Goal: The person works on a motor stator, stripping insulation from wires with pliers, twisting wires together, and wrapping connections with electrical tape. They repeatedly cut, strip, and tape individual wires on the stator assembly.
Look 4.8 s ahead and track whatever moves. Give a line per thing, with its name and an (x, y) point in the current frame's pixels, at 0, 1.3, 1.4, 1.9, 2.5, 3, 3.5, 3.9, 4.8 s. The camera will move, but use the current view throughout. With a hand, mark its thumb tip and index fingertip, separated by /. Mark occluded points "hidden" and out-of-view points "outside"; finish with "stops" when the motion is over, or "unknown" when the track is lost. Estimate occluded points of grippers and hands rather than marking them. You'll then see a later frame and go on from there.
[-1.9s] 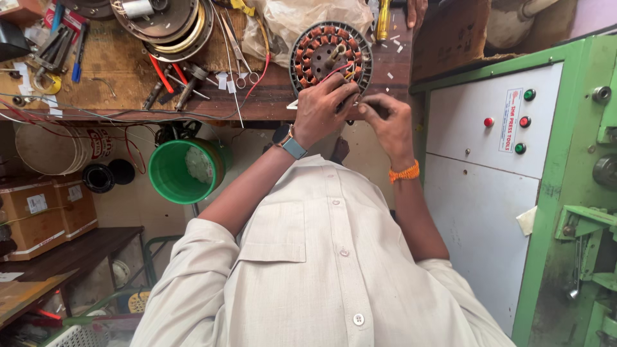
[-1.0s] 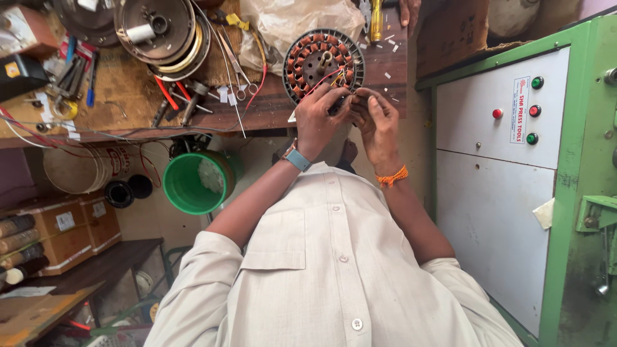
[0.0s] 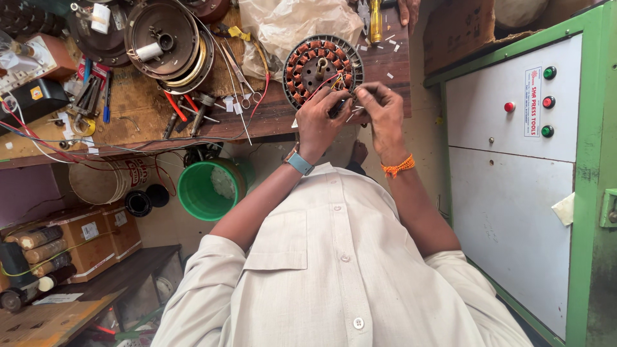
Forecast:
left hand: (350, 102)/(346, 91) (348, 98)/(348, 92) (348, 98)/(349, 92) (349, 99)/(349, 93) (347, 98)/(349, 93) (350, 101)/(350, 94) (354, 106)/(358, 96) (356, 108)/(353, 97) (251, 66)/(241, 49)
right hand: (362, 93)/(358, 92) (353, 101)/(358, 93) (356, 99)/(360, 94) (357, 102)/(360, 96) (356, 102)/(359, 95) (357, 105)/(360, 96) (366, 105)/(372, 92) (367, 96)/(368, 93) (404, 90)/(393, 94)

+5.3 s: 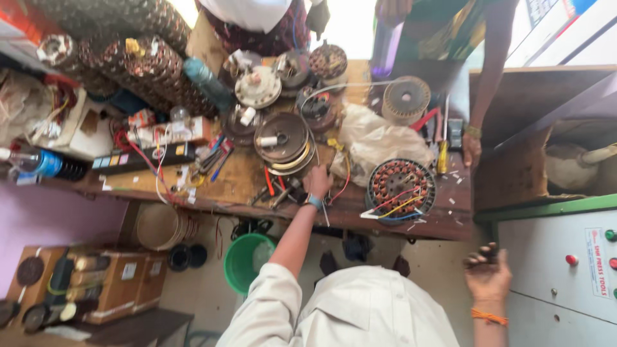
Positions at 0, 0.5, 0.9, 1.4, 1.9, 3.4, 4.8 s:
steel scissors: (317, 164) (319, 145) (354, 177) (430, 249) (440, 217) (426, 225) (445, 243)
left hand: (336, 171)/(329, 163) (326, 155)/(322, 154) (342, 187)/(324, 189) (411, 223)/(401, 206) (410, 193)/(408, 185) (410, 206)/(412, 198) (419, 230)/(428, 222)
right hand: (508, 242)/(493, 239) (613, 322)/(568, 307) (371, 240)/(372, 221) (425, 268)/(419, 249) (425, 254)/(428, 228) (404, 259)/(410, 233) (419, 284)/(431, 255)

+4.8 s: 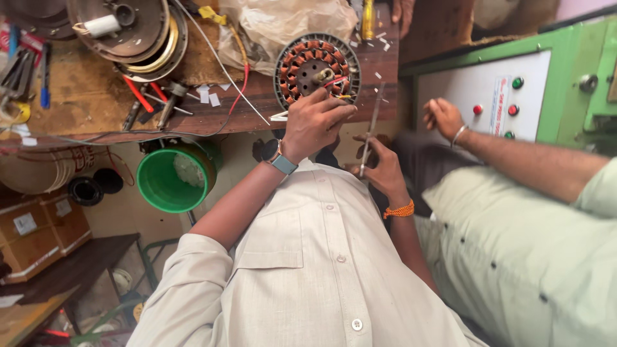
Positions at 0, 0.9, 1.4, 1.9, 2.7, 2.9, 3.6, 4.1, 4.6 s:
steel scissors: (371, 133) (365, 131) (377, 97) (388, 92) hidden hidden hidden hidden (358, 108)
thin black test lead wire with yellow tape: hidden hidden hidden hidden hidden hidden (248, 147) (276, 169) (314, 176)
left hand: (344, 119)/(353, 109) (345, 115)/(350, 105) (351, 112)/(356, 98) (102, 297)/(88, 309) (177, 191)/(182, 194) (121, 163)/(128, 160) (245, 163)/(234, 131) (260, 157)/(276, 159) (227, 154)/(239, 158)
right hand: (348, 169)/(357, 137) (350, 169)/(365, 155) (364, 127)/(377, 123) (385, 109)/(385, 101) (275, 110)/(275, 107) (260, 127)/(261, 125) (311, 172)/(311, 173) (306, 173)/(293, 182) (423, 172)/(420, 159)

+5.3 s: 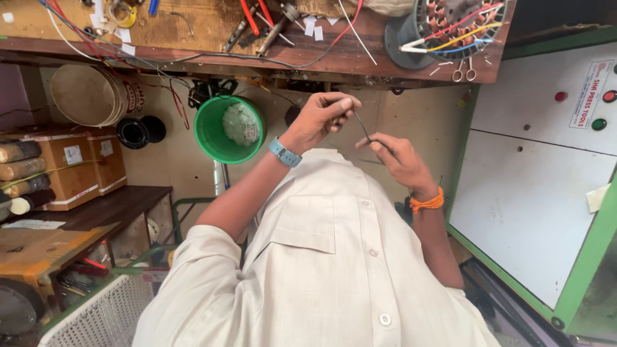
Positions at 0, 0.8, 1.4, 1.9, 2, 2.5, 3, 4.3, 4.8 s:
thin black test lead wire with yellow tape: (362, 126) (388, 113) (415, 99) (400, 111) (405, 109) (410, 100) (398, 33) (389, 43) (394, 46)
left hand: (350, 107)/(360, 106) outside outside (341, 59)/(339, 50) (354, 73)/(356, 66) (399, 70)/(400, 61) (393, 52)/(389, 33) (385, 43)/(383, 39) (384, 63)/(387, 40)
right hand: (371, 143)/(360, 144) (398, 95)/(391, 91) (419, 81)/(408, 77) (446, 55)/(428, 58) (450, 53)/(432, 56) (455, 60)/(439, 63) (403, 24)/(406, 21) (403, 52)/(405, 46) (407, 51)/(418, 47)

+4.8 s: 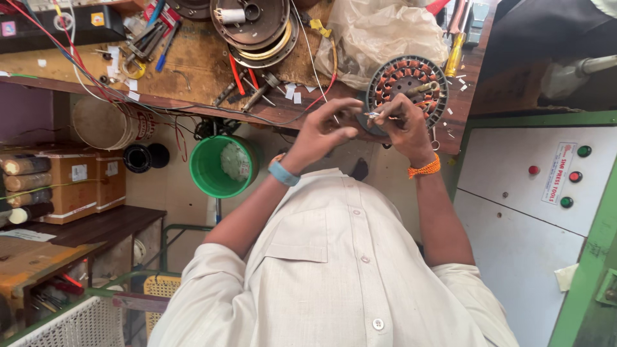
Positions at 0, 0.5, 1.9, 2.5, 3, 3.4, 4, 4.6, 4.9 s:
thin black test lead wire with yellow tape: (364, 114) (361, 115) (377, 103) (374, 91) (373, 89) (372, 97) (364, 101) stops
left hand: (351, 130)/(353, 111) (362, 117)/(361, 111) (376, 107)/(376, 99) (370, 93)/(370, 92) (360, 104)/(374, 94) (366, 101)/(371, 92) (358, 105)/(360, 97) (362, 110)/(364, 104) (365, 105)/(364, 100)
right hand: (377, 119)/(385, 117) (375, 119)/(381, 115) (384, 108)/(392, 104) (389, 90)/(388, 89) (386, 101)/(381, 87) (384, 103)/(380, 91) (371, 97)/(376, 93) (376, 104)/(375, 99) (375, 101)/(375, 96)

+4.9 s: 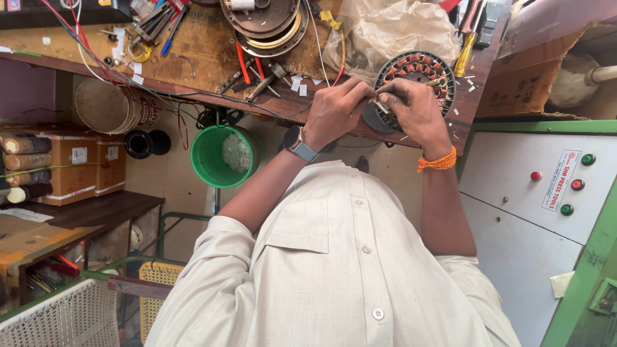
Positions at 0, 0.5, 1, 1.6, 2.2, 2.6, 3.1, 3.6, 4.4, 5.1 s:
thin black test lead wire with yellow tape: (373, 94) (363, 100) (364, 105) (358, 106) (363, 110) (358, 114) (355, 114) (374, 110) (275, 121) (258, 132)
left hand: (372, 101)/(371, 95) (362, 99)/(359, 96) (359, 112)/(362, 97) (359, 114)/(356, 100) (357, 112)/(356, 103) (351, 120)/(356, 106) (356, 117)/(356, 108) (355, 123)/(371, 106) (262, 109)/(282, 117) (256, 132)/(256, 132)
right hand: (382, 97)/(382, 92) (371, 103)/(376, 96) (372, 108)/(374, 100) (370, 111)/(371, 103) (368, 114)/(371, 109) (370, 117)/(370, 110) (363, 118)/(364, 111) (380, 115)/(382, 109) (408, 92)/(405, 87) (380, 180)/(378, 183)

